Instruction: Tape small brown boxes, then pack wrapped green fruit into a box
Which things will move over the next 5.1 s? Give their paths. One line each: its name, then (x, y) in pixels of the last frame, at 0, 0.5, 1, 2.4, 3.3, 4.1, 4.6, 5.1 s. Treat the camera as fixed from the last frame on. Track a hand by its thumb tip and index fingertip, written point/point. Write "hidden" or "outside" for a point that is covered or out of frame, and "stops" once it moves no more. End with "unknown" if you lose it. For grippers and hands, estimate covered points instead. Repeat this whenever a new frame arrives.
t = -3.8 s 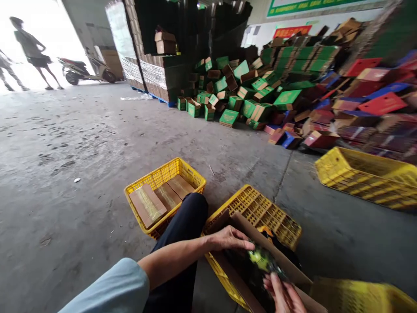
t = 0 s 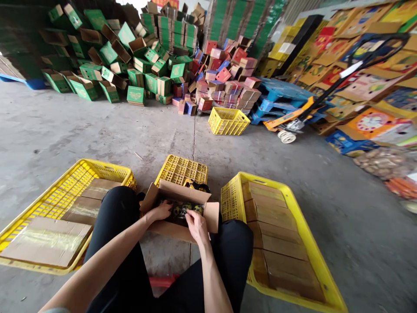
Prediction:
plastic-wrapped green fruit: (179, 210) (179, 201) (183, 206) stops
left hand: (171, 214)/(176, 209) (169, 205)/(177, 200) (177, 205)/(180, 197) (175, 197)/(176, 200) (175, 199)/(178, 198) (175, 201)/(174, 199) (177, 207)/(175, 187) (178, 208)/(181, 201)
right hand: (187, 214)/(184, 210) (189, 206)/(187, 204) (193, 206)/(194, 208) (197, 206)/(200, 208) (197, 206)/(197, 206) (196, 203)/(192, 203) stops

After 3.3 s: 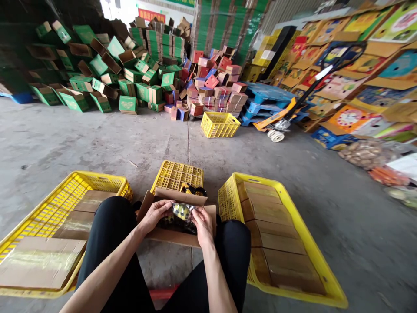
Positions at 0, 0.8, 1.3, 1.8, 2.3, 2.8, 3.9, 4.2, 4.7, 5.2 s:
left hand: (171, 204)/(175, 202) (171, 206)/(170, 204) (173, 212)/(171, 192) (174, 212)/(177, 205) (175, 210)/(179, 207) (171, 202)/(178, 209) (173, 210)/(172, 208) (174, 209)/(169, 208) (172, 207)/(169, 205) (170, 200)/(177, 206)

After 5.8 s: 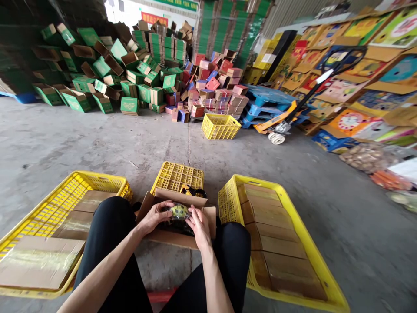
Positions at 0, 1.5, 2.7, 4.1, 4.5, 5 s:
left hand: (173, 212)/(173, 206) (172, 211)/(175, 203) (172, 206)/(171, 209) (176, 216)/(181, 209) (177, 225)/(179, 207) (174, 213)/(176, 209)
right hand: (193, 209)/(190, 210) (191, 211)/(191, 213) (179, 219)/(181, 210) (191, 209)/(189, 204) (184, 214)/(185, 208) (188, 213)/(189, 209)

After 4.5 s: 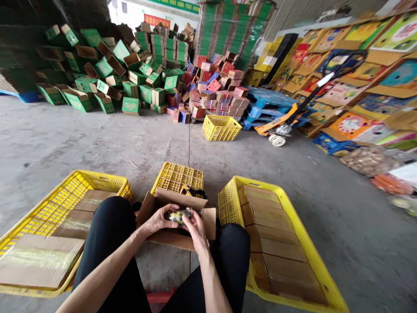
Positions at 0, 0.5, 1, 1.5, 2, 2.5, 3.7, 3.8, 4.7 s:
left hand: (177, 226)/(179, 208) (175, 214)/(176, 210) (174, 211)/(174, 207) (171, 207)/(169, 209) (169, 201)/(173, 201) (172, 211)/(174, 202) (173, 208)/(175, 208) (173, 209)/(175, 207) (161, 218)/(164, 212)
right hand: (184, 214)/(185, 208) (189, 214)/(189, 209) (193, 211)/(190, 210) (193, 211)/(192, 209) (190, 213)/(188, 211) (195, 210)/(195, 205) (185, 216)/(190, 204) (180, 221)/(185, 206) (185, 220)/(184, 213)

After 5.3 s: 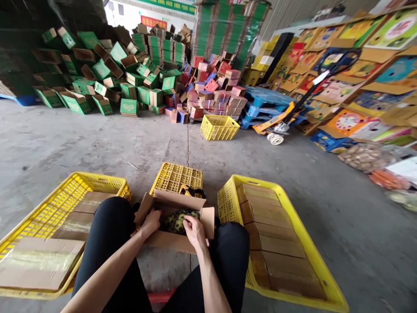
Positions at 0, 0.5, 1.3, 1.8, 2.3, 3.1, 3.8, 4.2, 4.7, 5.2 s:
plastic-wrapped green fruit: (172, 222) (169, 212) (178, 212) stops
left hand: (157, 223)/(163, 216) (160, 208)/(164, 197) (170, 206)/(169, 209) (169, 203)/(170, 206) (171, 205)/(170, 209) (169, 202)/(170, 205) (173, 212)/(172, 206) (173, 212)/(172, 208) stops
right hand: (184, 220)/(183, 217) (187, 210)/(183, 213) (189, 211)/(190, 215) (192, 211)/(194, 214) (191, 211)/(193, 209) (192, 211)/(193, 211) (190, 212)/(192, 206) (189, 212)/(190, 212) (192, 211)/(192, 212) (189, 211)/(188, 211)

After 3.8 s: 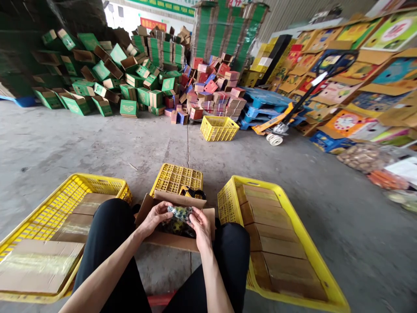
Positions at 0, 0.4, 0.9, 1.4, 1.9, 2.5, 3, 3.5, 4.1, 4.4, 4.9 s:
left hand: (173, 213)/(172, 207) (174, 213)/(172, 209) (174, 213)/(172, 210) (173, 213)/(170, 211) (171, 208)/(173, 204) (172, 212)/(172, 206) (174, 213)/(177, 209) (172, 210)/(175, 209) (172, 212)/(173, 204) (174, 217)/(177, 211) (174, 218)/(179, 212)
right hand: (190, 213)/(192, 208) (190, 213)/(191, 213) (192, 212)/(192, 213) (189, 212)/(188, 212) (188, 213)/(186, 213) (191, 211)/(191, 207) (189, 214)/(190, 213) (191, 212)/(190, 213) (182, 217)/(183, 214) (181, 217)/(184, 208) (187, 213)/(186, 207)

